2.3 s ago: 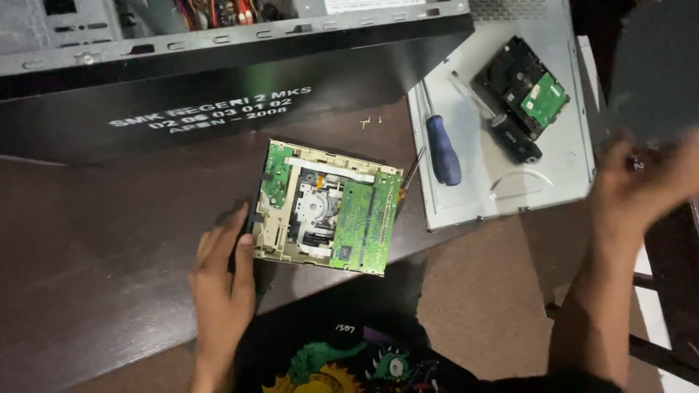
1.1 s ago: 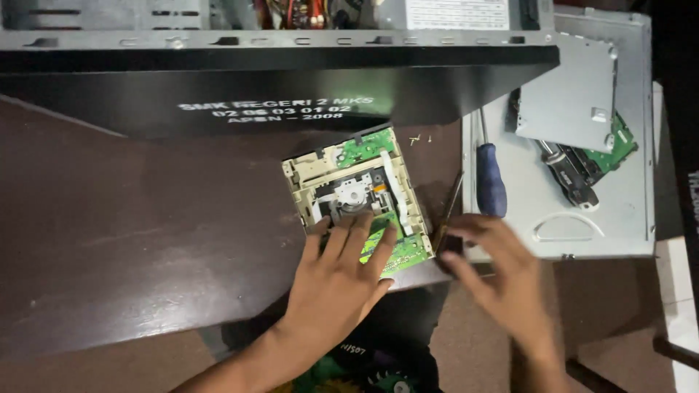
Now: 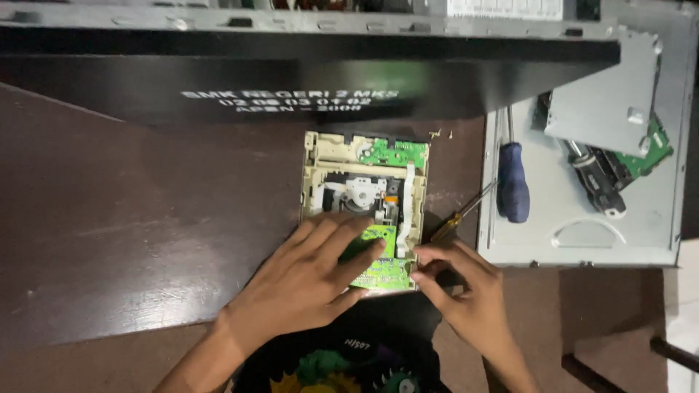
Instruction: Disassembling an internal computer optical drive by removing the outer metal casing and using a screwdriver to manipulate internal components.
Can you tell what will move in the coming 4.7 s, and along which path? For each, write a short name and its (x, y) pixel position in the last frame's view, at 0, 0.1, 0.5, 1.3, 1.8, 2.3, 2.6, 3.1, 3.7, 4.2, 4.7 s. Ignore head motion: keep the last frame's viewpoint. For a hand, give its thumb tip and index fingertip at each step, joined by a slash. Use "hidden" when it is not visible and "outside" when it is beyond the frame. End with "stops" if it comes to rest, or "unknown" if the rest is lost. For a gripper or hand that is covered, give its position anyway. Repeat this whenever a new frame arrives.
green circuit board with blue pad: (374, 259) (374, 258) (373, 257) (381, 260) (382, 255) (386, 265) (387, 264) (380, 268) (382, 265) (381, 266) (216, 246)
left hand: (364, 287)/(380, 246) (365, 284)/(379, 246) (364, 287)/(379, 242) (380, 289)/(392, 252) (381, 282)/(395, 245) (386, 285)/(391, 254) (382, 285)/(388, 252) (368, 275)/(384, 254) (371, 287)/(385, 253) (372, 279)/(387, 244) (241, 256)/(242, 230)
right hand: (413, 273)/(414, 253) (413, 277)/(416, 252) (406, 277)/(415, 252) (428, 254)/(421, 255) (416, 244)/(414, 261) (430, 229)/(424, 240) (371, 215)/(359, 175) (313, 219)/(312, 198) (358, 202)/(355, 200) (357, 222)/(341, 192) (488, 299)/(480, 272)

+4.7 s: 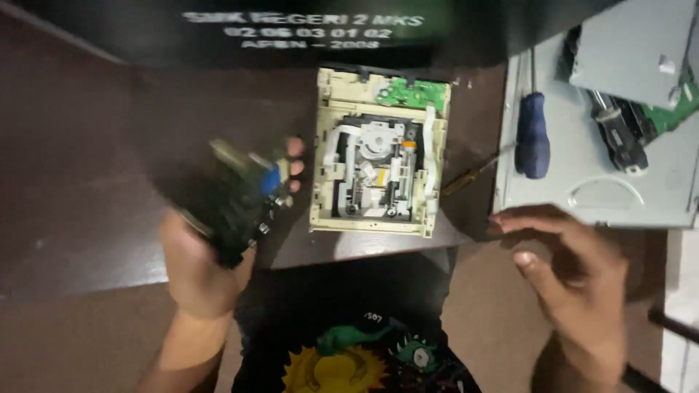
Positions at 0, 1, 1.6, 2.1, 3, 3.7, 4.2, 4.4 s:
open optical drive with beige chassis: (379, 153) (379, 153) (379, 153) (379, 167) stops
green circuit board with blue pad: (232, 200) (229, 177) (216, 164) stops
small amber-handled screwdriver: (472, 175) (488, 177) (496, 169) (502, 162) stops
left hand: (258, 210)/(257, 183) (211, 161)/(180, 138) (362, 202)/(365, 166) (371, 218)/(388, 149) (380, 227)/(384, 154) stops
right hand: (513, 252)/(503, 227) (485, 204)/(483, 190) (487, 189)/(480, 180) (409, 149)/(421, 155) (413, 143)/(421, 148) (409, 142)/(419, 147) stops

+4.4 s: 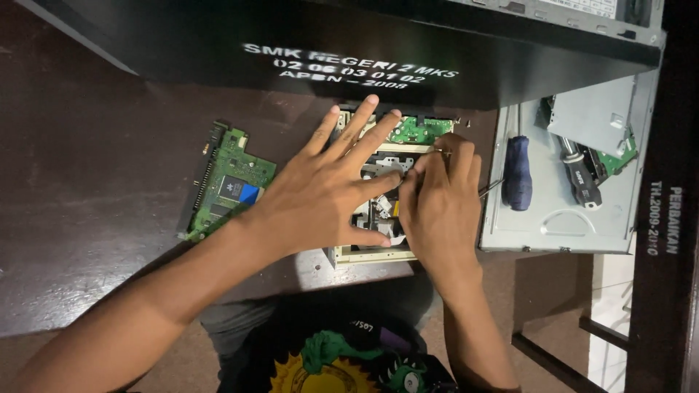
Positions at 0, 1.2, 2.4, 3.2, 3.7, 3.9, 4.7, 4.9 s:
open optical drive with beige chassis: (391, 188) (389, 197) stops
small amber-handled screwdriver: (489, 189) (562, 239) (452, 179) (451, 177) (430, 182) (435, 181) (430, 186) (428, 188)
left hand: (388, 243)/(396, 178) (402, 213)/(388, 182) (412, 182)/(417, 182) (411, 187)/(405, 186) (410, 190)/(409, 187) (414, 189)/(379, 189) (415, 196)/(419, 191) (418, 191)/(421, 180)
right hand: (416, 170)/(422, 173) (580, 295)/(566, 235) (451, 182)/(475, 164) (451, 186)/(467, 170) (436, 224)/(479, 171) (439, 199)/(472, 175) (447, 212)/(446, 180) (438, 210)/(446, 170)

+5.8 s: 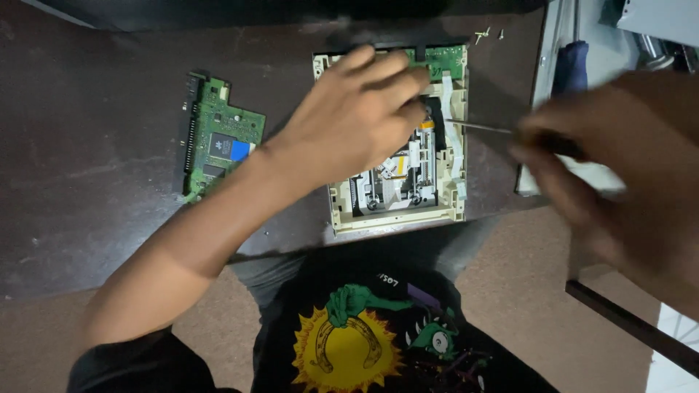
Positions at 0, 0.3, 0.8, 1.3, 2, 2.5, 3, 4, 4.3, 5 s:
small amber-handled screwdriver: (522, 135) (555, 162) (603, 200) (452, 131) (439, 122) (421, 125) (409, 129) (389, 137) (392, 137) hidden
left hand: (406, 115)/(412, 115) (411, 104)/(411, 106) (265, 62)/(253, 84) (293, 41)/(274, 64) (358, 110)/(328, 134) (379, 133)/(356, 138) (376, 143)/(371, 137) (387, 142)/(377, 130) (383, 150)/(401, 138) (391, 141)/(401, 140)

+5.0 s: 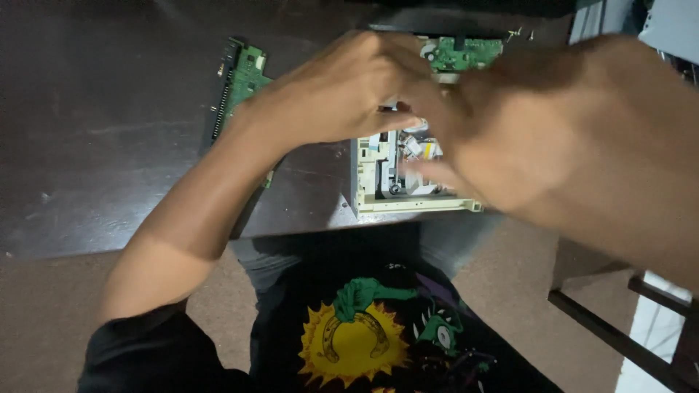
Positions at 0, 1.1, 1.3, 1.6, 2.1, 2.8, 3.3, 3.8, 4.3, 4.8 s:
small amber-handled screwdriver: hidden hidden (643, 183) (585, 216) (498, 142) (470, 112) (453, 117) (436, 122) (449, 117) (605, 157)
left hand: (431, 122)/(444, 120) (397, 110)/(407, 111) (395, 97)/(405, 100) (388, 94)/(388, 105) (396, 113)/(422, 119) (426, 125)/(406, 124) (411, 138)/(384, 127) (398, 133)/(414, 111) (385, 140)/(391, 119) (411, 126)/(397, 110)

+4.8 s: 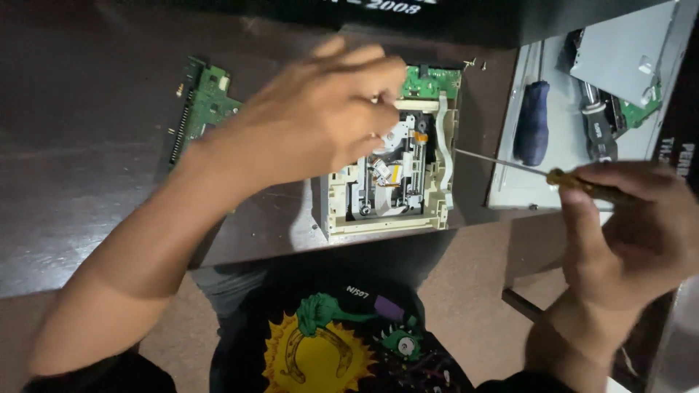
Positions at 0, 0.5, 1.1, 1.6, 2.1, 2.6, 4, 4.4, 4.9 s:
small amber-handled screwdriver: (557, 178) (528, 196) (524, 196) (528, 208) (527, 210) (523, 209) (465, 190) stops
left hand: (385, 147)/(372, 132) (291, 84)/(263, 101) (346, 143)/(400, 133) (354, 149)/(386, 146) (379, 132)/(405, 136) (373, 129)/(405, 134) (387, 146)/(389, 154) (379, 143)/(415, 139) (354, 137)/(418, 137)
right hand: (570, 179)/(589, 172) (543, 196)/(543, 192) (539, 203)/(549, 193) (543, 212)/(551, 205) (540, 214)/(546, 208) (540, 214)/(545, 207) (471, 205)/(476, 206) stops

